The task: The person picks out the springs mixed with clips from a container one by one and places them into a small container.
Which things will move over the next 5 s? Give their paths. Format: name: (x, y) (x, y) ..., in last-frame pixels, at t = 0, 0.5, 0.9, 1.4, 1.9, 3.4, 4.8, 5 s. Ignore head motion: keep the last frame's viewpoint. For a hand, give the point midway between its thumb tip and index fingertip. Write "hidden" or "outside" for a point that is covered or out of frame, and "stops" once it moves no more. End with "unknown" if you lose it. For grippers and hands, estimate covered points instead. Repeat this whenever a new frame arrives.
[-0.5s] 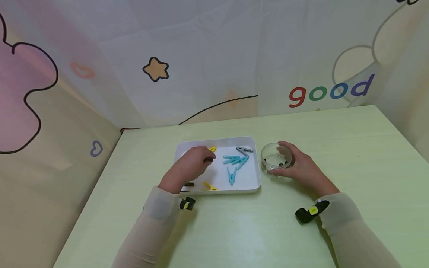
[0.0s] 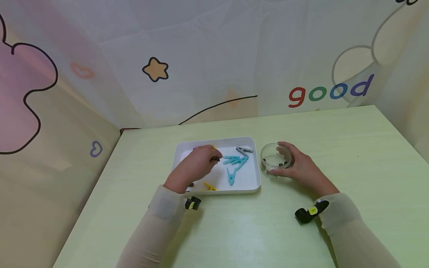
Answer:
thick brown spring: (215, 159) (221, 158) (225, 158) (231, 157) (238, 157) (256, 157) (270, 159) (271, 160)
left hand: (222, 159) (227, 158) (232, 157) (237, 157) (245, 157) (260, 158) (273, 160) (273, 161)

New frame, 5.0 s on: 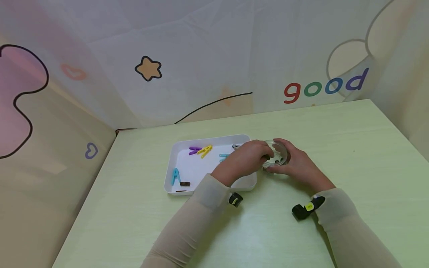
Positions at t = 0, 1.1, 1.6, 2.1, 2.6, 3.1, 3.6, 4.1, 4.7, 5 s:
thick brown spring: (267, 157) (268, 159) (276, 157) stops
left hand: (269, 158) (268, 159) (267, 158) (264, 158) (257, 158) (252, 157) (247, 158) (241, 159) (229, 161) (223, 163)

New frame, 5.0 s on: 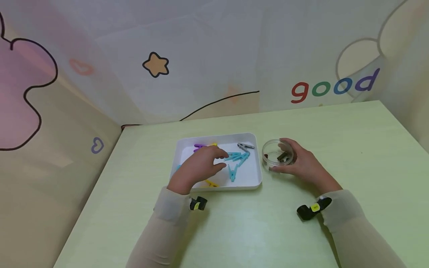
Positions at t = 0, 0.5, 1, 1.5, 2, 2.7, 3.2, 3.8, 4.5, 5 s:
thick brown spring: (189, 181) (189, 181) (189, 181) (189, 181) (189, 181) (191, 182) (192, 180) (193, 175) (199, 170) (209, 167)
left hand: (228, 161) (217, 164) (209, 166) (205, 168) (199, 171) (196, 176) (196, 176) (199, 173) (205, 169) (215, 167)

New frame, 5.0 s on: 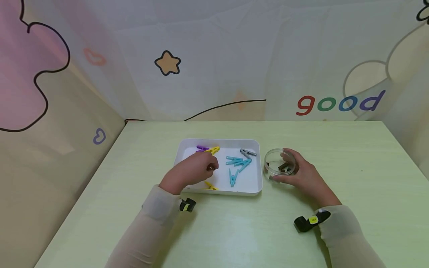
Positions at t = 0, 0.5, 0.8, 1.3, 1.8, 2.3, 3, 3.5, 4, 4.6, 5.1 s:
thick brown spring: (211, 168) (221, 167) (227, 166) (234, 165) (240, 163) (248, 162) (260, 161) (264, 161) (270, 161) (275, 162) (276, 164)
left hand: (217, 169) (227, 166) (232, 166) (239, 165) (246, 164) (252, 163) (263, 162) (267, 162) (272, 161) (277, 163) (278, 164)

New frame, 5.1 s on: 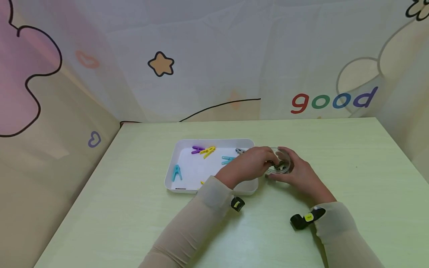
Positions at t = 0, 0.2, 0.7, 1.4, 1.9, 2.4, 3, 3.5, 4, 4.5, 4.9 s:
left hand: (273, 163) (272, 163) (270, 162) (264, 162) (259, 162) (251, 165) (240, 168) (230, 171) (221, 175) (214, 177) (210, 180)

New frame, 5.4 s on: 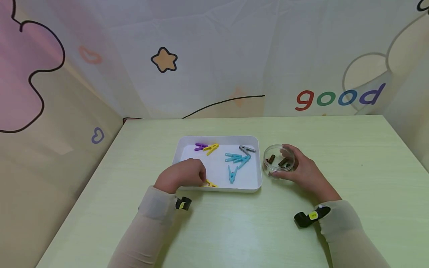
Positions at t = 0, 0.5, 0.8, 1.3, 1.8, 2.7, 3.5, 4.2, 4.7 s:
thin dark spring: hidden hidden hidden hidden hidden hidden (209, 159) (220, 156) (230, 154)
left hand: (206, 180) (200, 179) (194, 178) (193, 180) (193, 178) (207, 166) (217, 160) (225, 157) (234, 154)

